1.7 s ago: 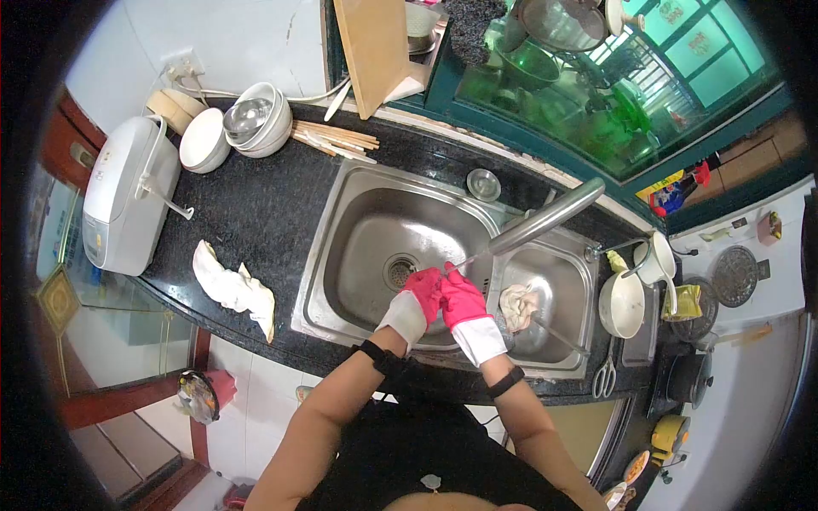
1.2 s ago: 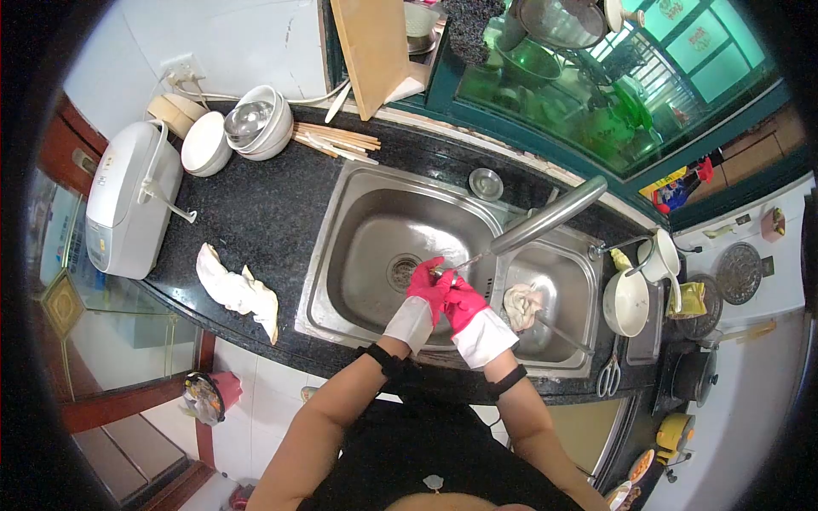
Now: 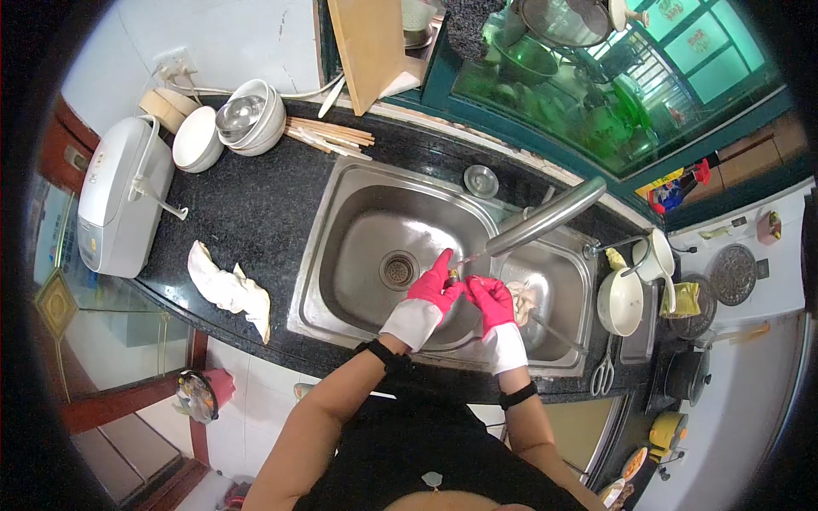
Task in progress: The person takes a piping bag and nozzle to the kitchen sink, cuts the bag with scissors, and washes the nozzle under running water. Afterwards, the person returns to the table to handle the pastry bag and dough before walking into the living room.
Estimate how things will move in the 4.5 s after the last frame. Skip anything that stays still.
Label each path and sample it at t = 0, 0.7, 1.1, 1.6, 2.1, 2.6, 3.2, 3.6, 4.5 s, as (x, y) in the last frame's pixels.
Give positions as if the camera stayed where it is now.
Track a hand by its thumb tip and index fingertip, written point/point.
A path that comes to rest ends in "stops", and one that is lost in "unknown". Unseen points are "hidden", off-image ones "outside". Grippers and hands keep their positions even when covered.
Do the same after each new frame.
left hand: (455, 285)/(445, 253) (451, 286)/(443, 244) (439, 258)/(449, 258) (449, 265)/(455, 258) (437, 267)/(444, 258) (451, 271)/(454, 263) (451, 283)/(450, 267) (447, 271)/(449, 266) (459, 269)/(441, 245)
right hand: (470, 284)/(472, 277) (453, 264)/(444, 261) (480, 269)/(472, 269) (451, 271)/(451, 260) (445, 276)/(443, 265) (448, 268)/(447, 261) (465, 279)/(459, 272) (450, 274)/(451, 269) (448, 273)/(446, 259)

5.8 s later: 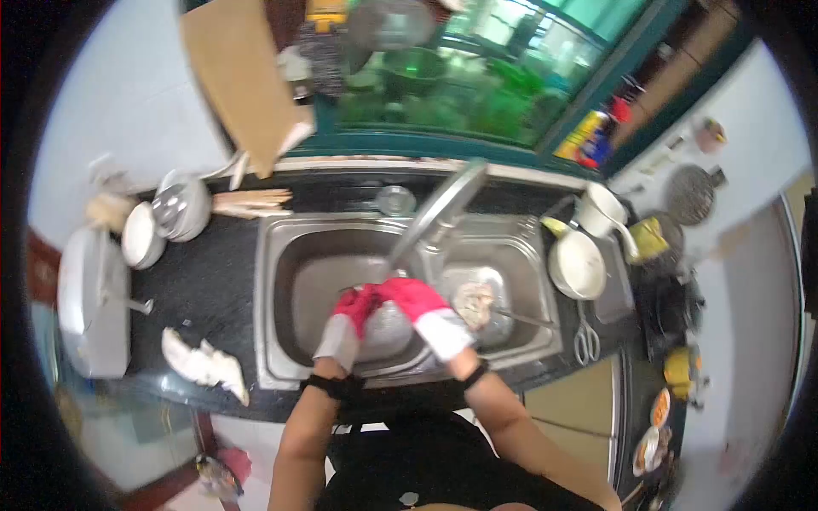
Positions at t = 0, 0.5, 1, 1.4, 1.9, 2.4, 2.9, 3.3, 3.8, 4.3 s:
metal piping nozzle: (357, 290) (382, 276) (335, 308) (301, 332) (348, 316) (388, 301) (387, 290) (378, 292) stops
white long-handled brush: (239, 171) (239, 171) (239, 171) (239, 171) (242, 206) (417, 287) (410, 291) (399, 296) (404, 289) (408, 297)
left hand: (367, 291)/(374, 284) (366, 271)/(384, 265) (375, 312)/(384, 294) (299, 338)/(299, 333) (294, 351)/(294, 346) (381, 331)/(383, 324) (398, 293)/(389, 284) (390, 290)/(395, 286) stops
right hand: (400, 298)/(390, 286) (486, 308)/(485, 307) (397, 292)/(393, 284) (243, 181)/(243, 184) (229, 241)/(227, 232) (429, 307)/(425, 302) (426, 311)/(423, 295) (415, 315)/(412, 299) (417, 306)/(415, 291) (421, 313)/(419, 296)

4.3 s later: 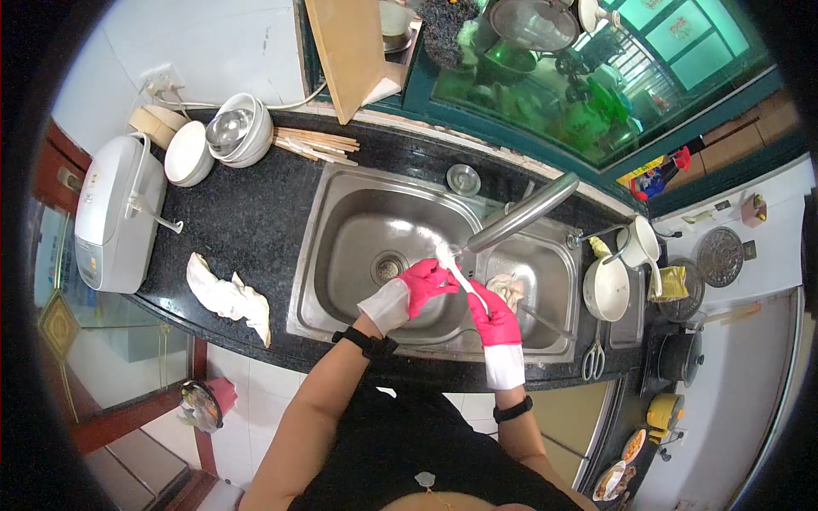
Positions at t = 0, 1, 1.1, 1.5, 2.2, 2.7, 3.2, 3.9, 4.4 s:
white long-handled brush: (460, 277) (460, 285) (472, 279) (473, 275) (463, 278) (472, 276) (486, 281) (471, 289) (458, 285)
left hand: (444, 269)/(455, 263) (446, 275)/(439, 262) (446, 276)/(439, 262) (442, 273)/(440, 262) (451, 273)/(454, 261) (452, 274)/(456, 258) (449, 265)/(453, 250) (442, 250)/(456, 253) (439, 254)/(444, 251)
right hand: (471, 296)/(472, 279) (471, 299)/(474, 285) (474, 297)/(476, 283) (479, 295)/(479, 284) (473, 295)/(474, 286) (482, 298)/(476, 294) (499, 306)/(485, 307) (486, 314)/(488, 295) (472, 309)/(474, 294)

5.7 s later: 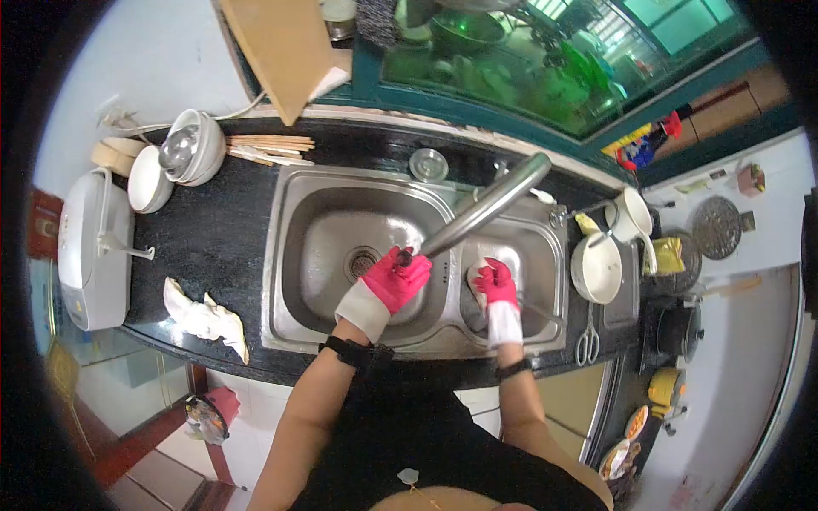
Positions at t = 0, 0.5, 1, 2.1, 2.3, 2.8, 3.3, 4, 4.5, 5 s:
metal piping nozzle: (404, 258) (399, 264) (403, 260) (406, 265) (397, 270) hidden hidden (394, 278) (385, 274) (393, 266)
wet off-white dishcloth: (477, 280) (477, 280) (477, 280) (481, 290) (436, 273) (418, 281) (422, 279) stops
left hand: (394, 245)/(410, 249) (390, 254)/(406, 256) (391, 249)/(408, 253) (393, 256)/(408, 257) (395, 271)/(405, 263) (404, 293)/(408, 278) (408, 287)/(402, 272) (395, 276)/(393, 264) (391, 266)/(393, 257) (402, 265)/(400, 253)
right hand: (480, 270)/(481, 263) (486, 270)/(499, 273) (498, 269)/(499, 275) (505, 262)/(498, 260) (424, 275)/(429, 267) (412, 284)/(408, 275) (410, 275)/(413, 256) (401, 281)/(405, 271) (397, 283)/(406, 267) (410, 280)/(415, 268)

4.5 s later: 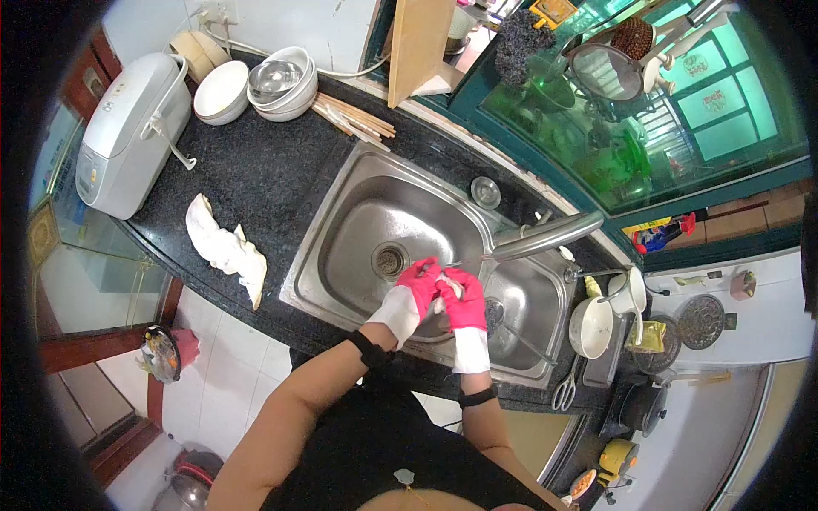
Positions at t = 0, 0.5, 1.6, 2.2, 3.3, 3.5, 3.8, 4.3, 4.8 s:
metal piping nozzle: (424, 271) (436, 266) (449, 265) (428, 258) (437, 264) (450, 279) (448, 275) (445, 269) (460, 284)
wet off-white dishcloth: (446, 290) (450, 292) (452, 293) (455, 283) (449, 294) (442, 309) (448, 291) (454, 300) (478, 309)
left hand: (435, 266)/(435, 259) (445, 268)/(445, 257) (457, 270)/(461, 270) (446, 276)/(449, 260) (448, 278)/(452, 268) (459, 297)/(470, 268) (445, 265)/(445, 271) (446, 262)/(463, 258) (463, 288)/(472, 274)
right hand: (436, 282)/(447, 271) (445, 284)/(453, 275) (450, 275)/(464, 266) (447, 282)/(466, 277) (445, 281)/(456, 269) (448, 284)/(452, 272) (438, 285)/(448, 275) (460, 286)/(453, 274) (491, 298)/(488, 288)

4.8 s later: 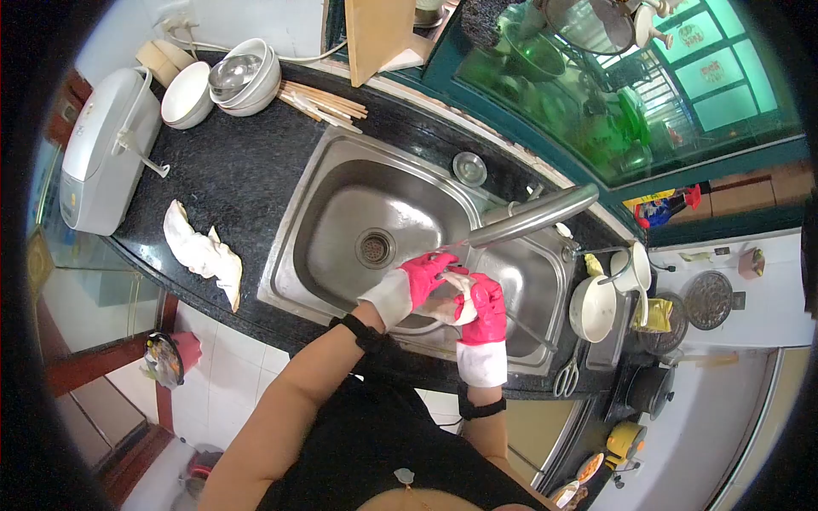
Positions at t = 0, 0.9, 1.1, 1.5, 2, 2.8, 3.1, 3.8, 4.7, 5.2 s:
metal piping nozzle: (444, 271) (416, 258) (419, 252) (416, 256) (422, 254) (432, 252) (433, 255) (411, 249) (371, 248) hidden
wet off-white dishcloth: (458, 301) (439, 299) (441, 300) (438, 303) (413, 314) (447, 321) (453, 318) (443, 279) (409, 234) (425, 254)
left hand: (447, 275)/(457, 259) (431, 260)/(437, 259) (432, 250)/(432, 252) (415, 235)/(433, 241) (377, 222)/(380, 220) (429, 235)/(458, 237) (434, 249)/(460, 245) (428, 257)/(429, 244) (389, 254)/(381, 243) (426, 283)/(425, 272)
right hand: (476, 285)/(473, 275) (455, 286)/(454, 275) (468, 290)/(468, 280) (459, 296)/(459, 286) (424, 308)/(416, 317) (481, 300)/(469, 300) (484, 291)/(472, 289) (452, 265)/(448, 254) (421, 238)/(424, 231) (433, 249)/(437, 230)

